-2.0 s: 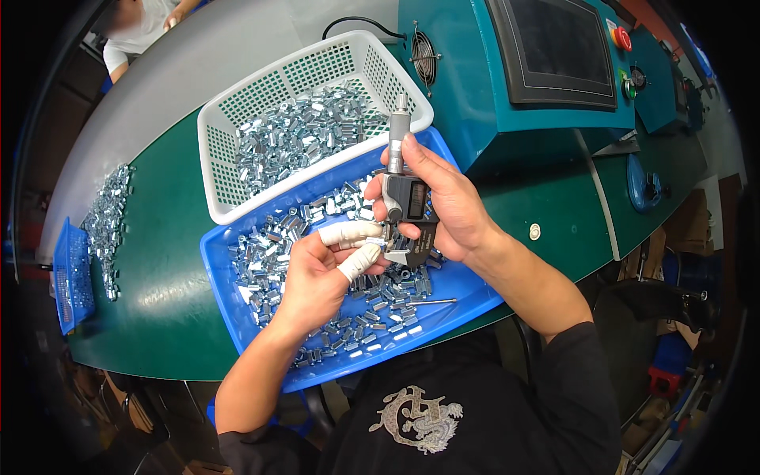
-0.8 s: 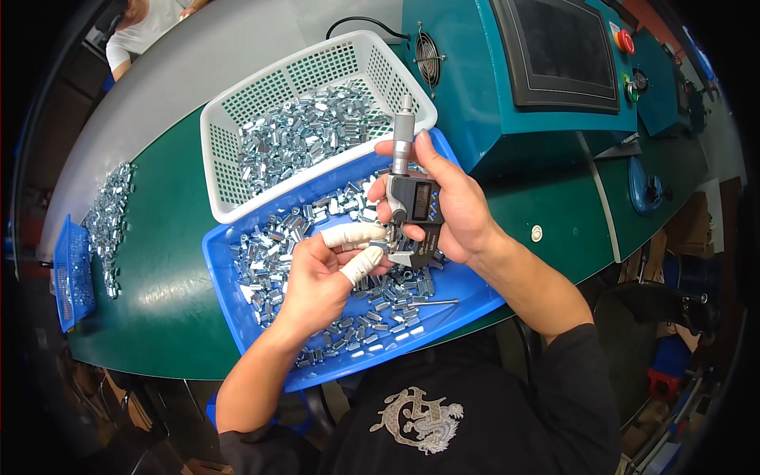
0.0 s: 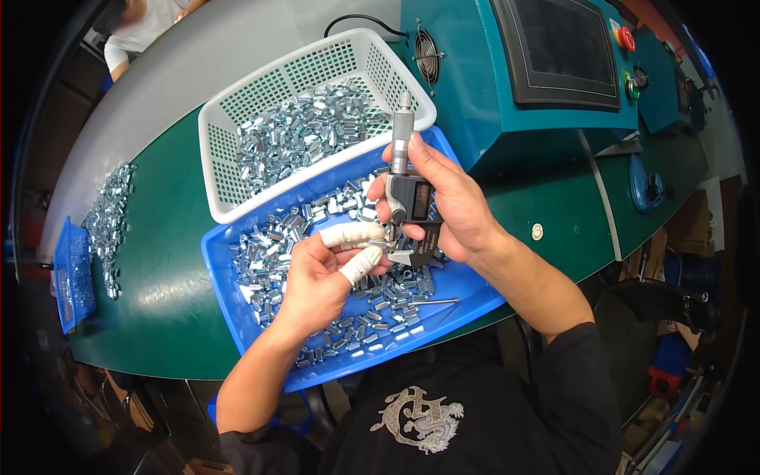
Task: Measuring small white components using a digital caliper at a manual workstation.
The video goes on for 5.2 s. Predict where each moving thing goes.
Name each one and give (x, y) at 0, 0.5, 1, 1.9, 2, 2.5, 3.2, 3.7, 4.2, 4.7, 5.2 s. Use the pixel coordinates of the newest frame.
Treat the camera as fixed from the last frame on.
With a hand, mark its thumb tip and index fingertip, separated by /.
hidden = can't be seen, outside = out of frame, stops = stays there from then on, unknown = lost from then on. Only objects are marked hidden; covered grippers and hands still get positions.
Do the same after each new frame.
left hand: (375, 251)/(381, 231) (380, 256)/(378, 239) (320, 219)/(317, 208) (374, 247)/(377, 227) (374, 247)/(377, 227) (374, 250)/(378, 226) (376, 250)/(379, 227) (380, 251)/(380, 233) (349, 240)/(341, 223) (362, 267)/(352, 248) (353, 258)/(348, 248)

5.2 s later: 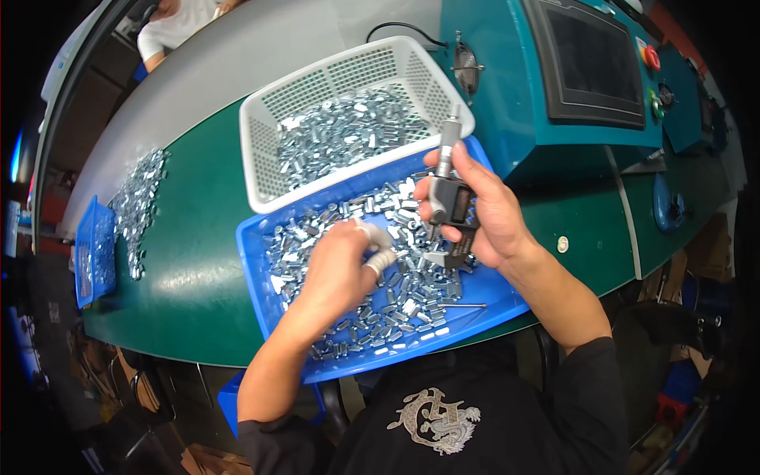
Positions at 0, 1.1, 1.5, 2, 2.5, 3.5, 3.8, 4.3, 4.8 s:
small silver metal sleeve: (385, 248) (414, 244) (413, 244) (414, 245) (410, 245) hidden hidden hidden hidden
left hand: (383, 258)/(379, 248) (411, 253)/(415, 233) (409, 252)/(413, 231) (410, 255)/(414, 232) (407, 255)/(409, 235) (396, 273)/(388, 259) (394, 277)/(393, 254) (410, 254)/(406, 235) (409, 255)/(412, 239)
right hand: (464, 143)/(429, 161) (464, 145)/(415, 152) (461, 145)/(422, 160) (459, 145)/(427, 163) (456, 143)/(425, 165) (460, 145)/(428, 164) (459, 146)/(425, 164) (458, 147)/(419, 165) (464, 147)/(415, 159)

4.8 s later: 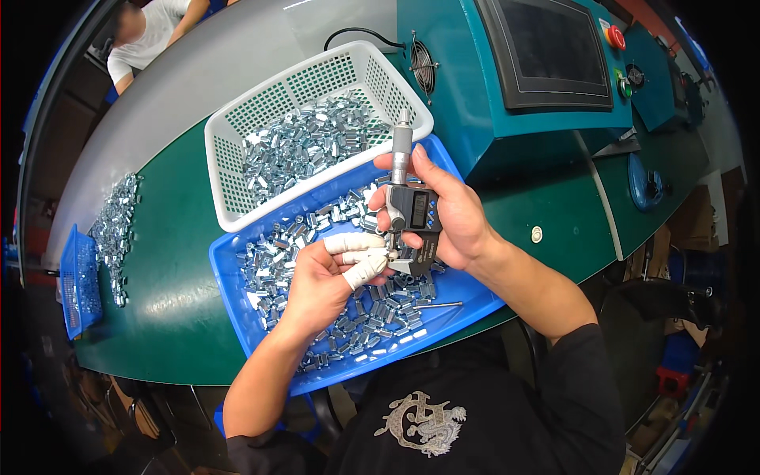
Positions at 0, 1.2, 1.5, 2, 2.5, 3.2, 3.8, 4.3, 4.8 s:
small silver metal sleeve: hidden hidden hidden hidden hidden (373, 253) (378, 244) (387, 251) (388, 251)
left hand: (380, 260)/(382, 243) (378, 262)/(380, 242) (382, 263)/(382, 248) (331, 233)/(315, 201) (371, 274)/(356, 261) (377, 263)/(364, 253) (374, 254)/(375, 232) (380, 255)/(384, 244) (381, 258)/(385, 244)
right hand: (427, 147)/(379, 164) (417, 147)/(387, 173) (414, 153)/(387, 177) (420, 152)/(387, 175) (423, 149)/(385, 174) (418, 150)/(385, 176) (426, 146)/(382, 168) (420, 150)/(383, 167) (418, 150)/(390, 172)

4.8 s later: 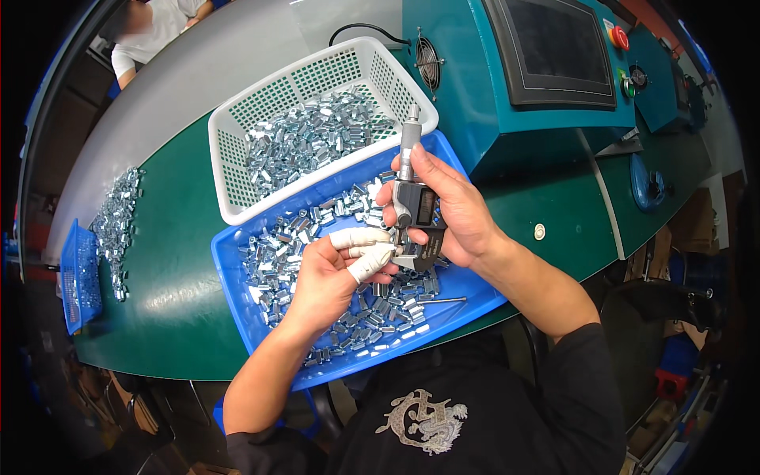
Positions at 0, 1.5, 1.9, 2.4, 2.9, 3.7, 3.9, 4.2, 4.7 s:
digital micrometer: (413, 199) hidden hidden (420, 193) (376, 171) stops
small silver metal sleeve: hidden hidden hidden hidden (344, 214) (347, 225) stops
left hand: (384, 252)/(388, 239) (372, 280)/(370, 264) (358, 261)/(367, 243) (347, 237)/(345, 222) (341, 226)/(342, 206) (343, 235)/(349, 216) stops

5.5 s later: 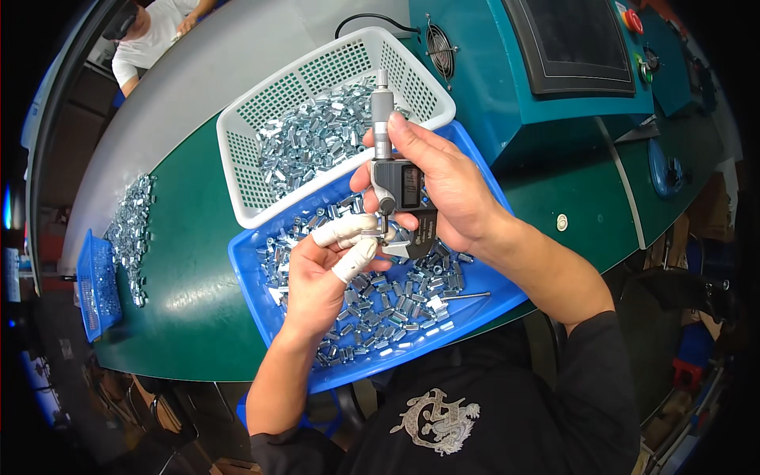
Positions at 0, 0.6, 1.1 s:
left hand: (370, 246)/(374, 220) (373, 242)/(371, 222) (391, 254)/(374, 231)

